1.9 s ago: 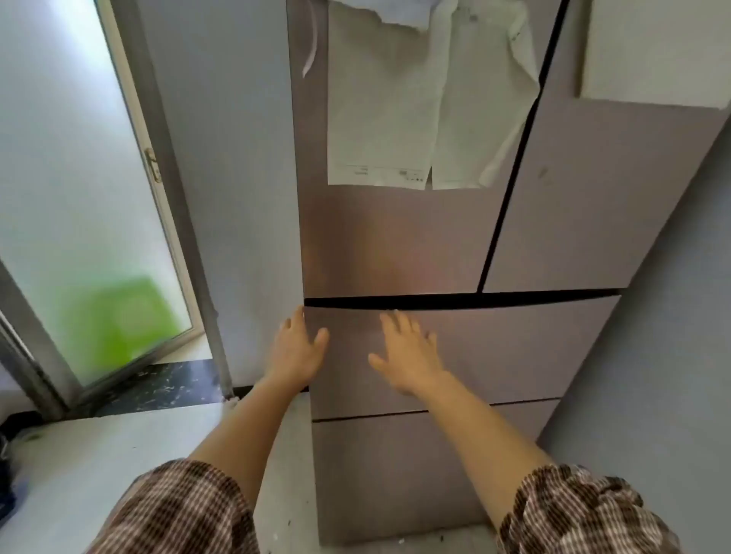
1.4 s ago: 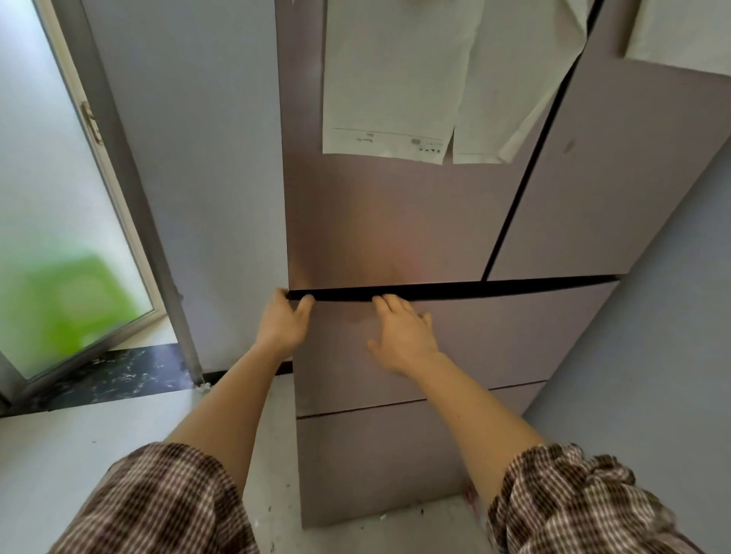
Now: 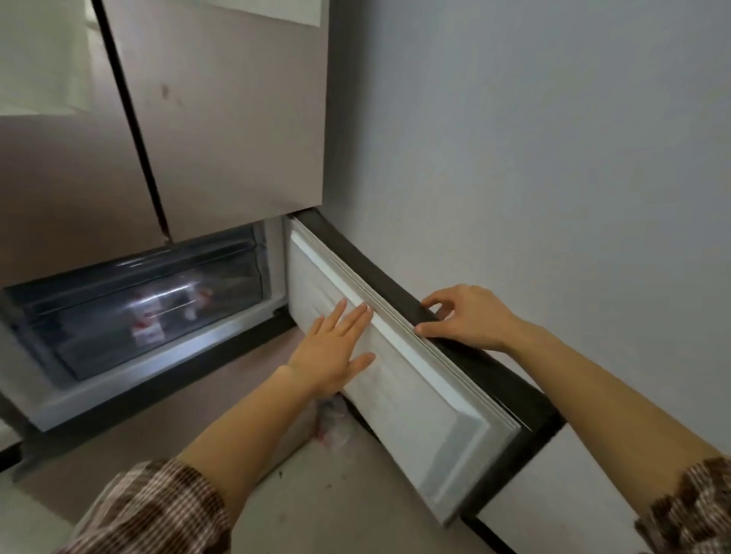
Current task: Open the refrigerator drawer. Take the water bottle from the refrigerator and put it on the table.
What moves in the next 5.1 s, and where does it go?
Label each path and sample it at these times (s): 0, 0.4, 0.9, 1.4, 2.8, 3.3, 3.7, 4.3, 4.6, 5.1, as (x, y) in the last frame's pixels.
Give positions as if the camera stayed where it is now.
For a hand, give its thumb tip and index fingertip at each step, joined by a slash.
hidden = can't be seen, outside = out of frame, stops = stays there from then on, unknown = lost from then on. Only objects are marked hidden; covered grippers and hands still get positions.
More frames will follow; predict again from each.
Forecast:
refrigerator compartment door: (400, 371) (425, 316) (432, 308) (362, 270) stops
clear plastic refrigerator drawer: (160, 314) (160, 314) (160, 314) (170, 307) (213, 355) (215, 367) stops
water bottle with red label: hidden hidden hidden hidden (151, 337) (151, 337) (153, 351) (150, 328) (115, 322) outside
water bottle with red label: hidden hidden hidden hidden (157, 345) (157, 345) (186, 350) (180, 320) (158, 309) (42, 334)
left hand: (375, 349)/(370, 303) (424, 316)/(427, 275) (340, 303)/(328, 270) (149, 309)/(156, 314) (149, 376)/(175, 382) (197, 328)/(206, 336) (220, 339)/(219, 324) (196, 312)/(193, 291) (139, 293)/(118, 275) outside
right hand: (413, 326)/(417, 303) (464, 300)/(461, 263) (379, 260)/(377, 246) (193, 297)/(204, 300) (226, 348)/(228, 352) (243, 328)/(243, 335) (238, 349)/(238, 348) (232, 319)/(233, 316) (166, 303)/(185, 298) outside

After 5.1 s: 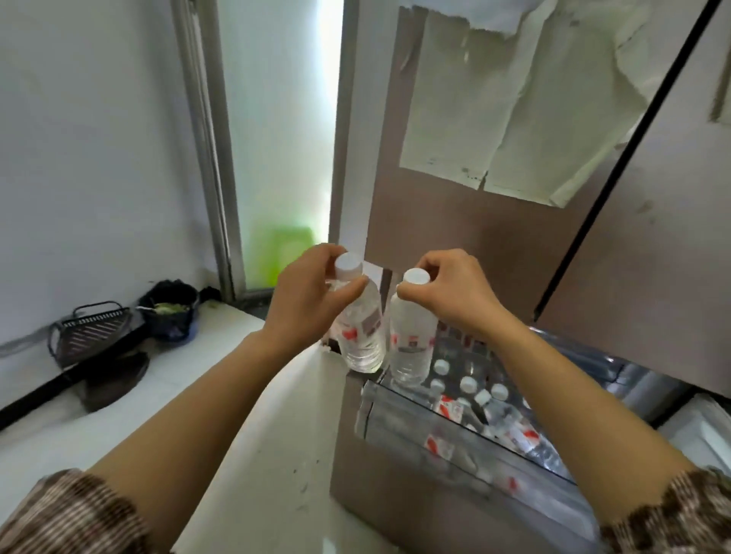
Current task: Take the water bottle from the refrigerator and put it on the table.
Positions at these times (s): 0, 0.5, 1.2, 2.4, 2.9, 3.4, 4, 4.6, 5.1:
water bottle with red label: (358, 320) outside outside outside outside outside outside stops
water bottle with red label: (411, 329) (4, 445) outside outside outside outside stops
left hand: (365, 278)/(351, 260) outside outside outside outside outside outside outside (317, 410)/(330, 389)
right hand: (395, 287)/(412, 286) outside/(6, 379) outside outside outside outside outside outside/(19, 456) (341, 455)/(385, 439)

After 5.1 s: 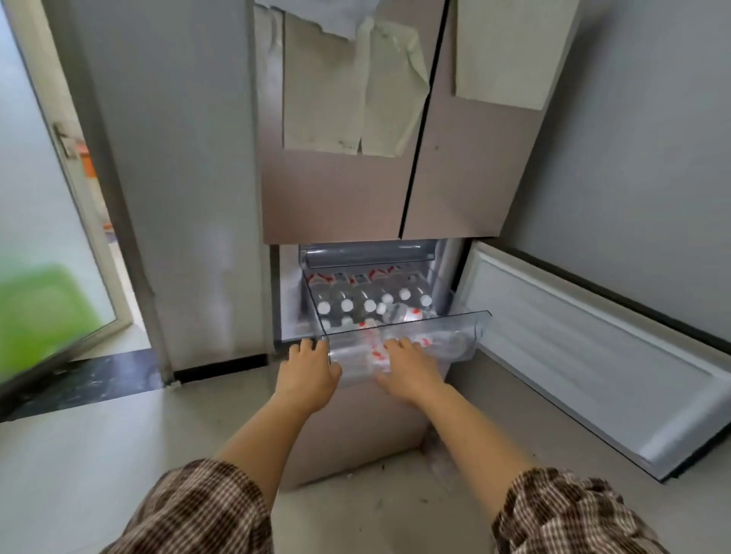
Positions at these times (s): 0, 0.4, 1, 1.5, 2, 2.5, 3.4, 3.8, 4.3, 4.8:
water bottle with red label: (405, 316) (405, 316) (405, 316) (404, 316) (402, 311) (397, 270) outside hidden hidden hidden
water bottle with red label: hidden hidden (412, 340) (420, 330) (431, 312) (420, 285) (176, 507) outside hidden hidden
left hand: (333, 360)/(324, 346) (384, 308)/(377, 301) (375, 313)/(381, 317) (381, 306)/(383, 304) (398, 290)/(394, 299) (405, 243)/(394, 245) (103, 524)/outside unknown
right hand: (374, 369)/(386, 344) (412, 312)/(419, 300) (400, 332)/(393, 329) (409, 321)/(406, 318) (426, 303)/(432, 291) (423, 264)/(423, 260) (135, 487)/(152, 459) unknown

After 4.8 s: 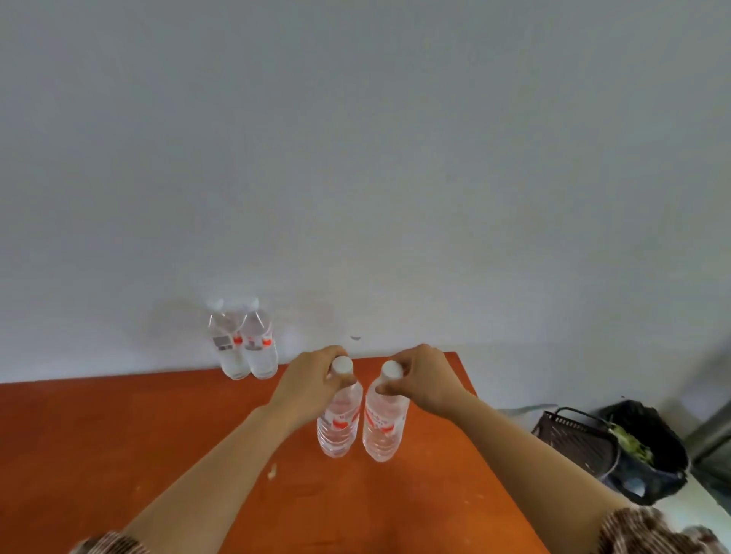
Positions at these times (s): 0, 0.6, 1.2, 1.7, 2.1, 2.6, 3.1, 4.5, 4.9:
water bottle with red label: (339, 411) (295, 347) (293, 345) (290, 344) (289, 344) (286, 336) stops
water bottle with red label: (385, 415) (326, 345) (320, 342) (315, 338) stops
left hand: (356, 376)/(351, 369) (305, 312)/(290, 314) (294, 302)/(293, 286) (286, 307)/(284, 297) (285, 300)/(293, 279) (427, 388)/(423, 373) outside unknown
right hand: (376, 387)/(389, 383) (321, 316)/(337, 315) (319, 318)/(312, 302) (307, 314)/(310, 303) (317, 318)/(328, 295) (472, 419)/(492, 394) unknown

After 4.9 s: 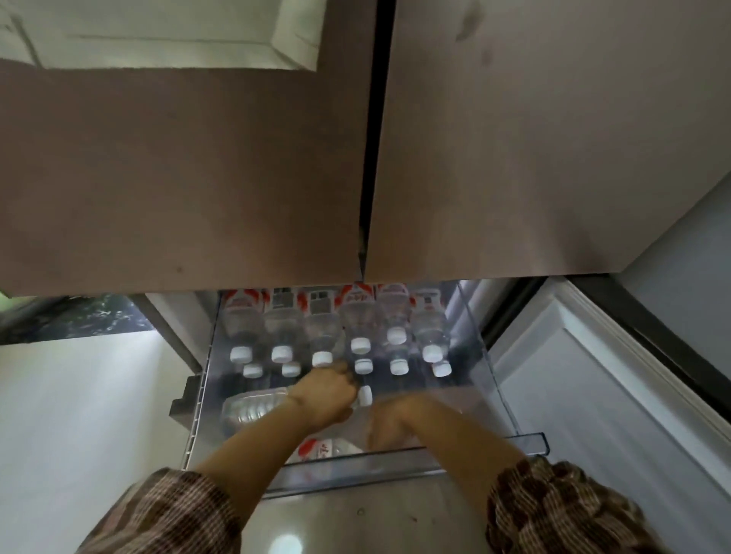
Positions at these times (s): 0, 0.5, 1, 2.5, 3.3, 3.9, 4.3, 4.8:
water bottle with red label: (288, 408) (288, 407) (280, 390) hidden hidden hidden hidden hidden
water bottle with red label: (320, 449) (332, 442) (319, 427) hidden hidden hidden hidden hidden
left hand: (346, 400)/(353, 377) (351, 411)/(375, 383) (322, 387)/(322, 356) unknown
right hand: (373, 430)/(374, 425) (380, 447)/(379, 435) (351, 417)/(361, 398) unknown

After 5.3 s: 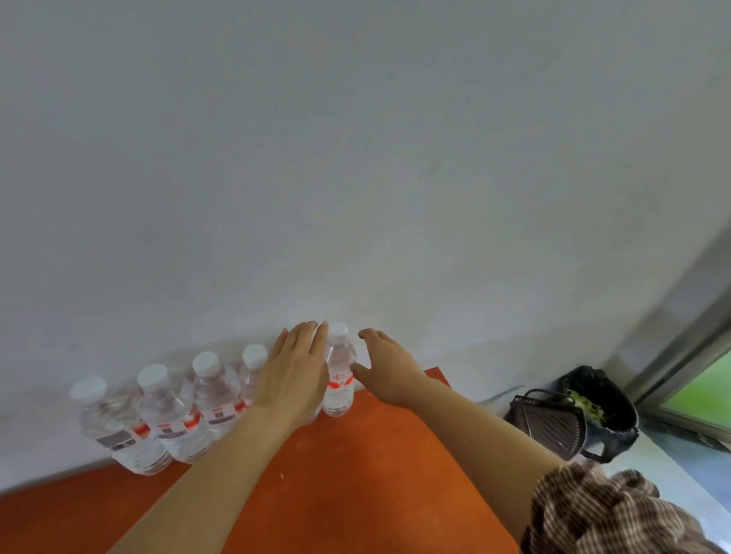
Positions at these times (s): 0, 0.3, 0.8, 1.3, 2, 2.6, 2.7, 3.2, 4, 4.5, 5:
left hand: (308, 387)/(313, 338) (405, 406)/(404, 368) outside unknown
right hand: (353, 361)/(360, 329) (459, 428)/(463, 386) outside unknown

